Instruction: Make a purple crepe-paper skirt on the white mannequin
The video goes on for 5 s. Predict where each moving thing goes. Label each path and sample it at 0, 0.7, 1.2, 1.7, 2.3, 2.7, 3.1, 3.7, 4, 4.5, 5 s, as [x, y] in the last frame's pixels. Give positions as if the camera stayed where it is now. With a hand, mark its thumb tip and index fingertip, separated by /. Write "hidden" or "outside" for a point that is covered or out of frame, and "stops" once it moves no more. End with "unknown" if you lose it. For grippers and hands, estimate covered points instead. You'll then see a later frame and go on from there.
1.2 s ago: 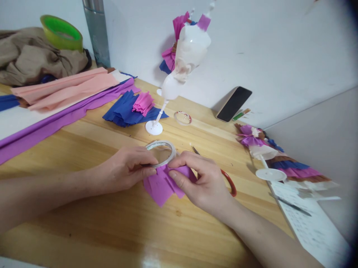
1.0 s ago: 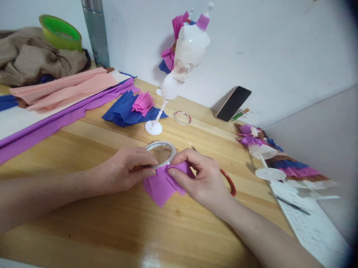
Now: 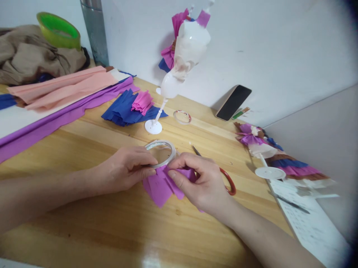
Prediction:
purple crepe-paper piece: [163, 185] [163, 185] [165, 187] [179, 191] [170, 190] stops
left hand: [157, 169]/[151, 176] [158, 170]/[152, 177] [158, 173]/[152, 179] [158, 168]/[156, 175] [156, 172]/[154, 179] [156, 173]/[155, 181] [157, 174]/[156, 182] [157, 173]/[156, 180] [157, 174]/[154, 181] [157, 174]/[154, 182] [160, 175]/[158, 184]
right hand: [169, 169]/[170, 177] [170, 168]/[174, 175] [168, 167]/[177, 174] [179, 158]/[187, 165] [177, 172]/[182, 178] [178, 171]/[180, 179] [176, 172]/[179, 179] [175, 172]/[177, 179] [176, 169]/[181, 176] [172, 170]/[183, 176] [170, 167]/[189, 174]

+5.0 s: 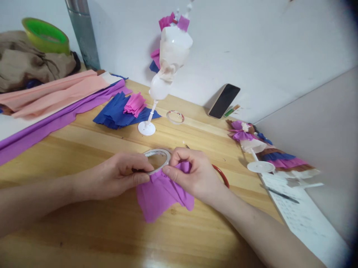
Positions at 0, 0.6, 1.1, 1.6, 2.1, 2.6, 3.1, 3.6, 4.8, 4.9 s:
purple crepe-paper piece: [163, 192] [170, 190] [165, 170] [165, 169] [161, 174] [162, 171] [163, 171] [163, 169] [161, 195] [159, 194]
white tape roll: [156, 161] [159, 157] [163, 140] [164, 139] [163, 142] [163, 139] [164, 139] [165, 137] [155, 157] [156, 157]
left hand: [152, 176]/[151, 185] [147, 168]/[150, 173] [142, 154]/[148, 140] [145, 151]/[145, 146] [147, 154]/[145, 159] [148, 161]/[139, 167] [149, 165]/[140, 172] [145, 160]/[140, 169] [148, 170]/[147, 179] [149, 171]/[144, 181]
right hand: [162, 168]/[180, 174] [175, 149]/[167, 160] [178, 144]/[173, 144] [183, 141]/[177, 142] [182, 145]/[175, 145] [181, 142]/[175, 142] [183, 141]/[175, 141] [184, 141]/[176, 140] [175, 149]/[166, 154] [176, 148]/[167, 154]

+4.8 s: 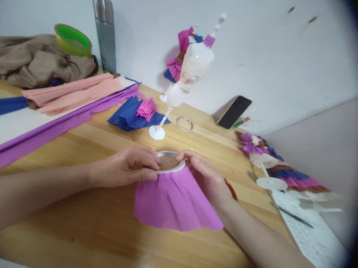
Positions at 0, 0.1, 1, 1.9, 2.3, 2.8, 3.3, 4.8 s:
purple crepe-paper piece: [173, 201] [171, 200] [168, 184] [161, 186] [163, 186] [164, 186] [165, 186] [171, 180]
white tape roll: [168, 162] [169, 162] [159, 154] [159, 155] [161, 156] [161, 157] [162, 159] [162, 154]
left hand: [162, 175]/[159, 183] [164, 175]/[156, 185] [162, 172]/[151, 179] [161, 166]/[151, 178] [163, 168]/[150, 180] [165, 169]/[154, 180] [165, 172]/[157, 181] [162, 167]/[157, 176]

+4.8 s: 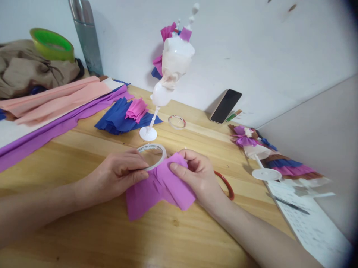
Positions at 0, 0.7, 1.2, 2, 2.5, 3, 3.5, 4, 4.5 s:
purple crepe-paper piece: [160, 185] [156, 188] [155, 189] [156, 198] [154, 191] [154, 191] [154, 191] [153, 192] [154, 199]
left hand: [150, 171]/[146, 181] [148, 174]/[144, 183] [150, 176]/[148, 183] [151, 183]/[150, 189] [150, 176]/[147, 181] [149, 176]/[148, 181] [149, 176]/[147, 182] [149, 176]/[147, 182] [150, 185]/[150, 189]
right hand: [168, 164]/[173, 168] [164, 170]/[171, 175] [162, 170]/[167, 177] [163, 172]/[169, 177] [166, 165]/[172, 168] [167, 167]/[172, 173] [170, 168]/[168, 171] [168, 168]/[170, 167] [164, 176]/[181, 169]

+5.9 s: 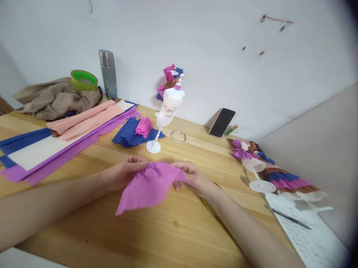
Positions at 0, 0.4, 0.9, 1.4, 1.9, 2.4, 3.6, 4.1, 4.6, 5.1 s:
purple crepe-paper piece: [150, 185] [152, 196] [158, 163] [157, 159] [153, 159] [152, 160] [151, 164] [149, 176] [153, 179] [157, 180]
white tape roll: [157, 163] [160, 170] [177, 154] [172, 147] [170, 150] [169, 152] [170, 151] [164, 157] stops
left hand: [150, 163]/[143, 178] [144, 162]/[152, 179] [133, 140]/[152, 147] [148, 157]/[155, 157] [149, 159]/[153, 153] [146, 156]/[151, 151] [134, 137]/[140, 144] [152, 157]/[149, 151] [151, 156]/[143, 160] [151, 157]/[143, 161]
right hand: [173, 172]/[167, 174] [166, 182]/[168, 181] [178, 162]/[177, 163] [178, 162]/[174, 162] [175, 163]/[172, 163] [175, 165]/[171, 165] [180, 163]/[173, 163] [179, 167]/[168, 162] [181, 165]/[171, 161] [181, 163]/[171, 158]

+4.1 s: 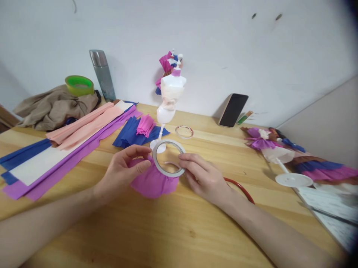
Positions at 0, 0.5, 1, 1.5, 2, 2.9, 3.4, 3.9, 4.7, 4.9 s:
purple crepe-paper piece: [154, 182] [158, 186] [163, 186] [162, 186] [163, 193] [165, 192] [166, 203] [168, 199] [169, 203] [170, 202]
white tape roll: [169, 158] [170, 156] [171, 157] [171, 157] [173, 160] [178, 160] [181, 164] [183, 161] [185, 164] [185, 164]
scissors with red and yellow handles: [229, 181] [229, 181] [229, 181] [229, 181] [229, 181] [229, 181] [229, 189] [241, 209] [230, 204] [229, 202]
left hand: [154, 160]/[151, 154] [153, 160]/[145, 164] [153, 161]/[145, 165] [152, 174]/[147, 177] [150, 191]/[145, 190] [146, 178]/[141, 183] [146, 188]/[144, 192] [144, 180]/[139, 187] [142, 185]/[136, 188] [144, 185]/[138, 189]
right hand: [188, 169]/[175, 164] [190, 166]/[178, 162] [190, 163]/[178, 159] [186, 162]/[176, 159] [184, 165]/[175, 163] [218, 163]/[215, 164] [231, 194]/[222, 183] [236, 214]/[212, 204] [242, 212]/[206, 202] [242, 210]/[206, 200]

